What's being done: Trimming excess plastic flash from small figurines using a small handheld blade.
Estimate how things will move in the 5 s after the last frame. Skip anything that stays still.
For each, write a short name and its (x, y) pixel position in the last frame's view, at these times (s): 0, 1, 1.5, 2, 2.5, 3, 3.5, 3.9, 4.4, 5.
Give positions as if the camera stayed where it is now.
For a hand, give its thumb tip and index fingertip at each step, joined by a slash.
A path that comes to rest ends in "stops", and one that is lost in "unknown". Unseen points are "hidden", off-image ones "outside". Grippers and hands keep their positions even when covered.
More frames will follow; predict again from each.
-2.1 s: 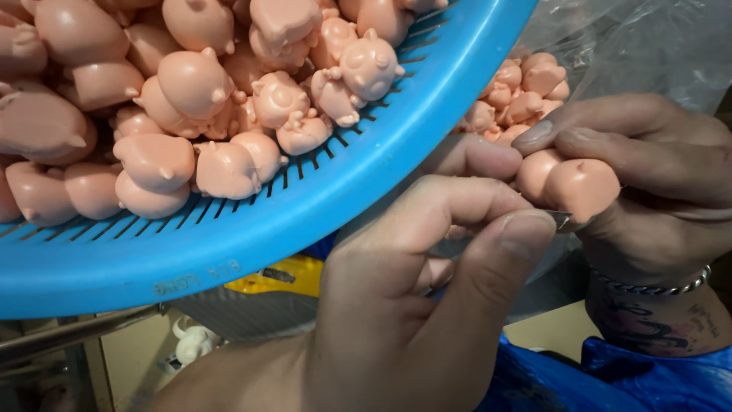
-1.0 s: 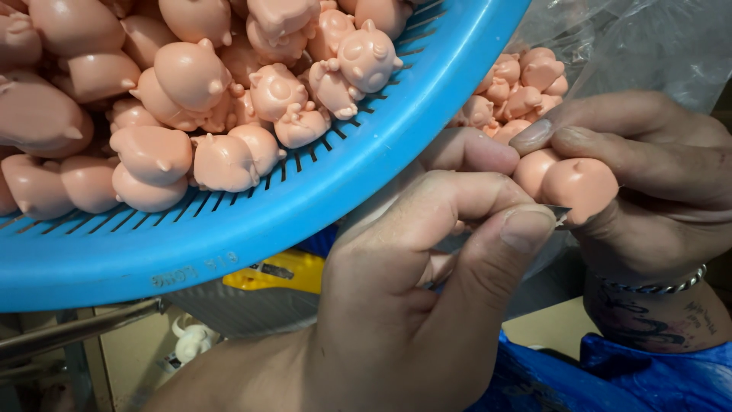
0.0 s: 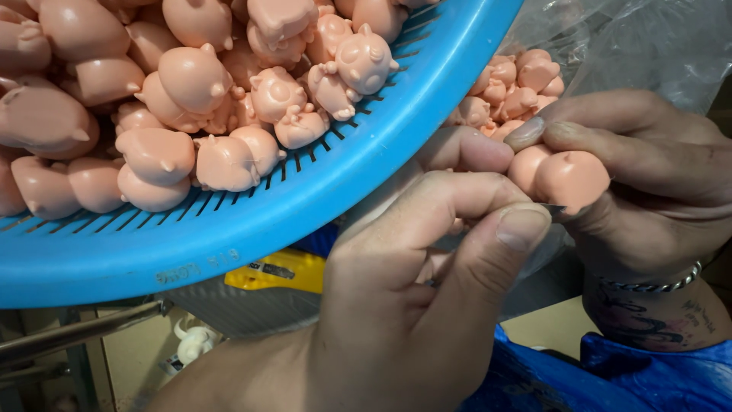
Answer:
small metal craft knife: (552, 207) (547, 211) (541, 205) (546, 209) (552, 199) (557, 195) (570, 200) (657, 270) hidden hidden
pink plastic figurine: (560, 177) (554, 178) (581, 162) (573, 185) (579, 182) (583, 175) (583, 164) (576, 149) hidden hidden
left hand: (534, 231)/(539, 224) (536, 230)/(539, 219) (530, 231)/(534, 219) (536, 223)/(538, 199) (535, 220)/(533, 204) (539, 215)/(543, 206) (551, 221)/(547, 204) (556, 222)/(558, 202) outside outside/(723, 316)
right hand: (549, 199)/(555, 145) (548, 200)/(555, 145) (589, 198)/(582, 118) (605, 204)/(571, 134) (623, 201)/(605, 141) (639, 213)/(576, 137) (592, 218)/(588, 159) (603, 195)/(561, 177) unknown

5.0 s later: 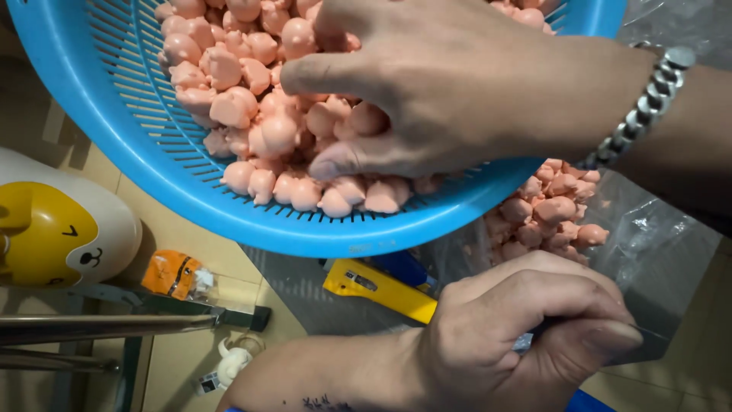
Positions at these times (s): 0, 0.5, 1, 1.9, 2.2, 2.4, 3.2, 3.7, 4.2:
small metal craft knife: (644, 330) (645, 314) (636, 310) (624, 305) (589, 288) (568, 277) (560, 248) (554, 243) (557, 240)
pink plastic figurine: hidden hidden hidden (592, 173) (598, 204) (579, 222) (567, 246) stops
handful of pink figurines: (355, 114) hidden hidden (607, 219) (635, 249) (653, 224) (638, 250) (630, 239) (628, 247)
left hand: (626, 335)/(612, 310) (615, 319)/(608, 297) (591, 296)/(584, 281) (606, 303)/(598, 284) (570, 277)/(568, 260) (557, 281)/(551, 269) (543, 260)/(539, 246) (539, 257)/(541, 251) (542, 248)/(547, 251)

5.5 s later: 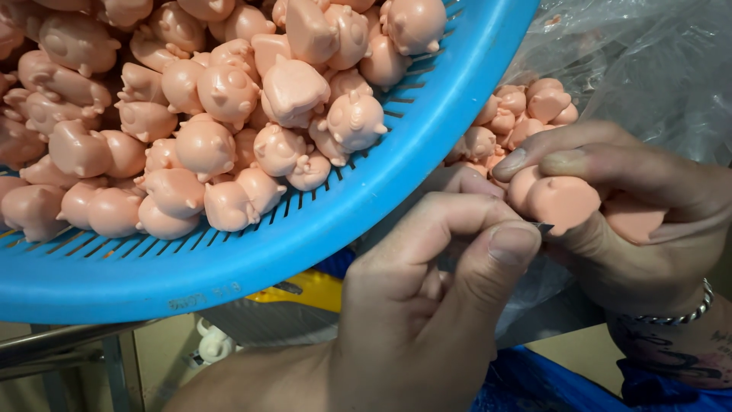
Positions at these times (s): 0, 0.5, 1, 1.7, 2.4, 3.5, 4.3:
small metal craft knife: (542, 228) (546, 231) (544, 228) (537, 223) (541, 225) (562, 247) (476, 257)
handful of pink figurines: (635, 217) (634, 217) (637, 220) (638, 220) (640, 221) (636, 222) (654, 216)
left hand: (520, 245)/(529, 243) (522, 246)/(532, 242) (525, 247)/(533, 247) (516, 244)/(527, 239) (521, 247)/(532, 241) (541, 258)/(551, 247) (543, 275)/(520, 228)
right hand: (547, 220)/(554, 170) (546, 221)/(561, 170) (546, 220)/(563, 169) (549, 223)/(568, 164) (551, 226)/(569, 167) (553, 225)/(561, 167) (569, 250)/(556, 183)

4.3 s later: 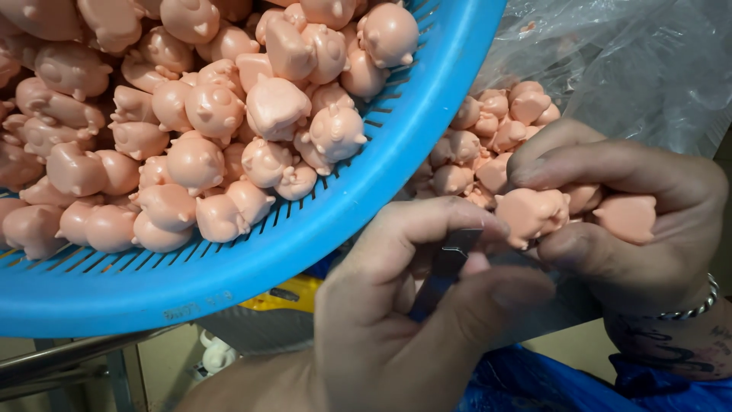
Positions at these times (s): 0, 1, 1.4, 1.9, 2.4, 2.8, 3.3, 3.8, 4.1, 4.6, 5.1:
small metal craft knife: (448, 263) (503, 251) (489, 251) (484, 255) (482, 254) (492, 263) (495, 264) (501, 266) (484, 251) (445, 277) hidden
handful of pink figurines: (623, 215) (627, 246) (616, 246) (613, 250) (611, 247) (612, 246) (612, 245) (613, 242) (624, 237) (624, 258) (622, 257)
left hand: (510, 279)/(490, 233) (481, 260)/(479, 242) (466, 260)/(472, 241) (461, 260)/(475, 253) (459, 262)/(474, 250) (469, 269)/(480, 257) (471, 271)/(479, 260) (478, 272)/(481, 259) (454, 265)/(465, 244) (483, 286)/(474, 204) (482, 277)/(488, 207)
right hand: (547, 251)/(531, 186) (530, 245)/(556, 192) (523, 236)/(553, 181) (529, 234)/(554, 183) (525, 235)/(542, 179) (533, 235)/(544, 176) (529, 231)/(540, 176) (534, 233)/(539, 172) (538, 226)/(545, 168) (529, 230)/(559, 197) (536, 216)/(560, 182)

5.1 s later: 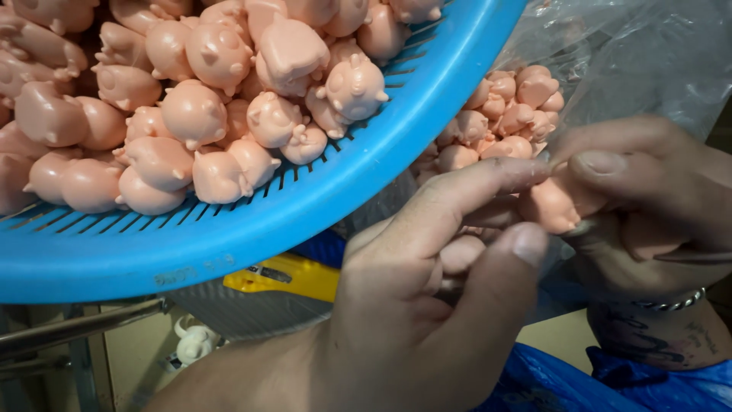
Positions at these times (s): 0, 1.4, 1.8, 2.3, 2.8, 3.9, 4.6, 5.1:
small metal craft knife: hidden (547, 200) (556, 266) (572, 271) (585, 270) (573, 263) (570, 260) (561, 257)
pink plastic figurine: (558, 199) (598, 186) (628, 213) (629, 220) (636, 224) (627, 223) (619, 230) (611, 230)
handful of pink figurines: (651, 237) hidden (703, 188) (697, 194) (698, 192) (694, 199) (691, 203) (683, 206)
left hand: (529, 244)/(538, 169) (527, 225)/(521, 203) (588, 270)/(577, 251) (610, 254)/(606, 275) (619, 261)/(612, 281) (632, 290)/(629, 273) (620, 283)/(630, 257) (618, 290)/(626, 259)
right hand: (555, 198)/(595, 157) (595, 219)/(582, 173) (678, 206)/(591, 174) (691, 213)/(598, 171) (710, 213)/(596, 186) (700, 208)/(586, 183) (685, 219)/(580, 189) (672, 222)/(573, 192)

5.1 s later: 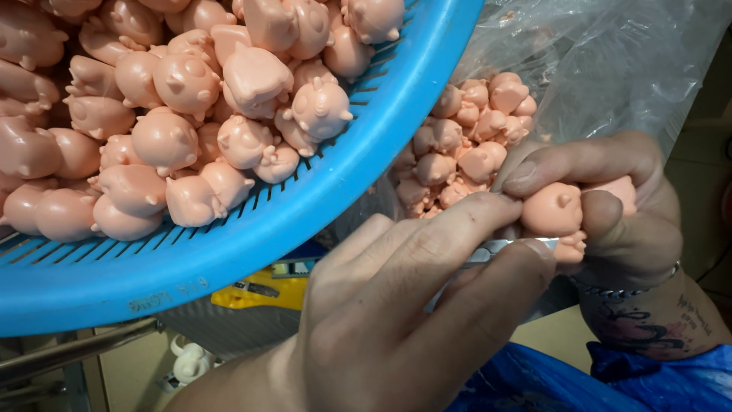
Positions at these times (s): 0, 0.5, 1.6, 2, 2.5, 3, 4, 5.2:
small metal craft knife: (498, 248) (492, 247) (503, 204) (513, 224) (460, 241) (481, 267) hidden (491, 211)
pink plastic figurine: (555, 221) (550, 219) (545, 204) (538, 212) (534, 217) (553, 207) (541, 168) (522, 189)
handful of pink figurines: (614, 193) (613, 195) (596, 217) (607, 191) (608, 198) (621, 187) (567, 236) (571, 230)
left hand: (550, 276)/(550, 247) (549, 271)/(549, 245) (507, 244)/(498, 217) (509, 241)/(501, 222) (509, 237)/(499, 219) (532, 253)/(536, 247) (505, 246)/(525, 227) (474, 236)/(484, 200)
right hand: (601, 209)/(522, 186) (593, 210)/(514, 186) (590, 171)/(523, 155) (585, 196)/(541, 165) (579, 207)/(529, 181) (599, 183)/(538, 163) (582, 124)/(503, 137) (585, 178)/(515, 123)

